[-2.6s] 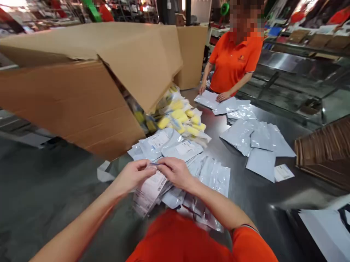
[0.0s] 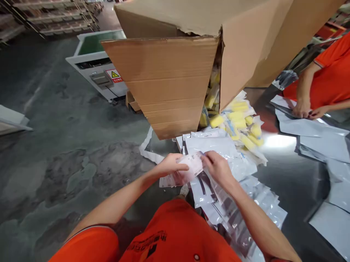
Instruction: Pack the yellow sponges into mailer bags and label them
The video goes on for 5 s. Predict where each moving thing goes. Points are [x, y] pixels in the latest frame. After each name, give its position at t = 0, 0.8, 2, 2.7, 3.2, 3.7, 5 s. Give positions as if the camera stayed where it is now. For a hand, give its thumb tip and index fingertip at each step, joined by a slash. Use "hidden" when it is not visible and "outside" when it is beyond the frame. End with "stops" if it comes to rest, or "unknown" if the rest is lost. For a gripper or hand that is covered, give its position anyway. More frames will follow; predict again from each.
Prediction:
strip of shipping labels: [183, 170] [177, 161] [189, 174] [209, 182] [234, 196] [220, 190] [190, 197]
grey mailer bag: [340, 186] [340, 186] [224, 172] hidden hidden hidden hidden
grey mailer bag: hidden hidden outside outside outside [346, 189] [225, 169]
left hand: [187, 167]/[180, 167] [176, 161]/[175, 164] [186, 178]/[186, 179] [210, 185]/[206, 186] [252, 190]/[236, 180] [229, 180]/[217, 177] [194, 198]/[195, 194]
right hand: [207, 154]/[208, 158] [213, 147]/[220, 141] [249, 160]/[251, 163] [247, 171]/[236, 160] [280, 182]/[277, 179] [330, 194]/[321, 190] [243, 161]/[244, 157]

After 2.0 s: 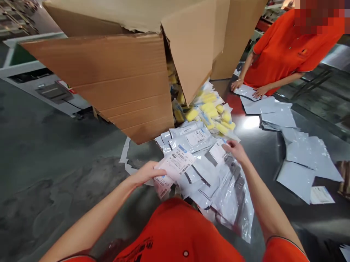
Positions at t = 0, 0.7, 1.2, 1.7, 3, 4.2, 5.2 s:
strip of shipping labels: [171, 170] [190, 172] [212, 177] [201, 176] [174, 191] [187, 158] [192, 203]
grey mailer bag: [300, 149] [300, 149] [300, 149] [296, 149] [205, 157] hidden hidden
grey mailer bag: [296, 180] [296, 180] [296, 180] [296, 180] [296, 180] [297, 171] [216, 161]
left hand: [168, 175]/[169, 175] [190, 174]/[189, 177] [224, 167]/[212, 164] [207, 165]/[198, 166] [177, 191]/[179, 187] [193, 152]/[189, 151] [196, 186]/[192, 183]
right hand: [223, 144]/[226, 146] [219, 153]/[210, 146] [248, 155]/[246, 154] [287, 155]/[281, 154] [218, 146]/[218, 142] [286, 179]/[289, 177] [199, 189]/[200, 192]

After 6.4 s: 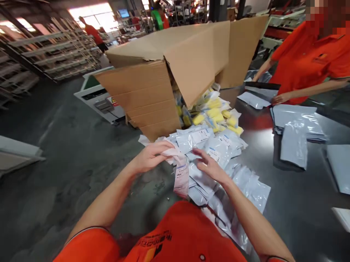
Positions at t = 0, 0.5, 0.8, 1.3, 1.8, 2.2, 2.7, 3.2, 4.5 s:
strip of shipping labels: [180, 171] [164, 178] [167, 190] [186, 182] [193, 171] [186, 185] [181, 212] [149, 185] [175, 212]
grey mailer bag: [294, 144] [294, 144] [294, 144] [294, 144] [283, 145] [225, 161] [213, 186] stops
left hand: [172, 156]/[175, 159] [160, 172]/[163, 167] [168, 181]/[170, 176] [189, 165]/[181, 171] [197, 164]/[190, 169] [189, 175]/[184, 178] [187, 198]/[182, 200] [142, 195]/[145, 193] [176, 196]/[167, 201]
right hand: [192, 166]/[191, 154] [169, 168]/[174, 162] [172, 180]/[175, 176] [203, 163]/[201, 164] [286, 148]/[290, 152] [231, 174]/[229, 179] [190, 198]/[191, 202] [217, 179]/[222, 174] [181, 200]/[184, 202]

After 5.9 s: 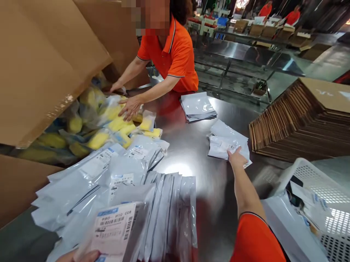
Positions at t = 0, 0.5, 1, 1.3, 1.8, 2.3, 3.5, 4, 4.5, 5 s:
strip of shipping labels: hidden [102, 259] outside outside outside outside outside outside outside outside
grey mailer bag: [227, 148] [230, 150] [137, 197] [137, 197] [137, 197] [137, 197] hidden hidden hidden hidden
grey mailer bag: [230, 133] [230, 133] [230, 133] [230, 133] [230, 133] [203, 123] [116, 195] [119, 194] stops
right hand: [230, 148]/[242, 149] [210, 149]/[213, 145] [107, 251]/[102, 228] outside [185, 139]/[188, 136] [203, 136]/[203, 130] [114, 176]/[130, 167] [104, 194]/[117, 176] outside outside

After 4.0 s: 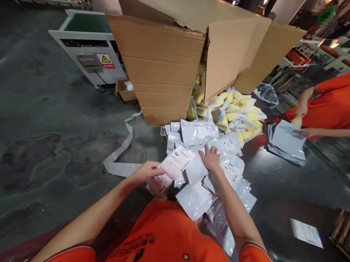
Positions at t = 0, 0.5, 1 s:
strip of shipping labels: [171, 167] [157, 186] [157, 215]
left hand: [166, 172]/[167, 173] [158, 185]/[162, 169] [157, 211]/[153, 217]
right hand: [202, 150]/[208, 145] [163, 180]/[166, 184] [166, 219]/[166, 216]

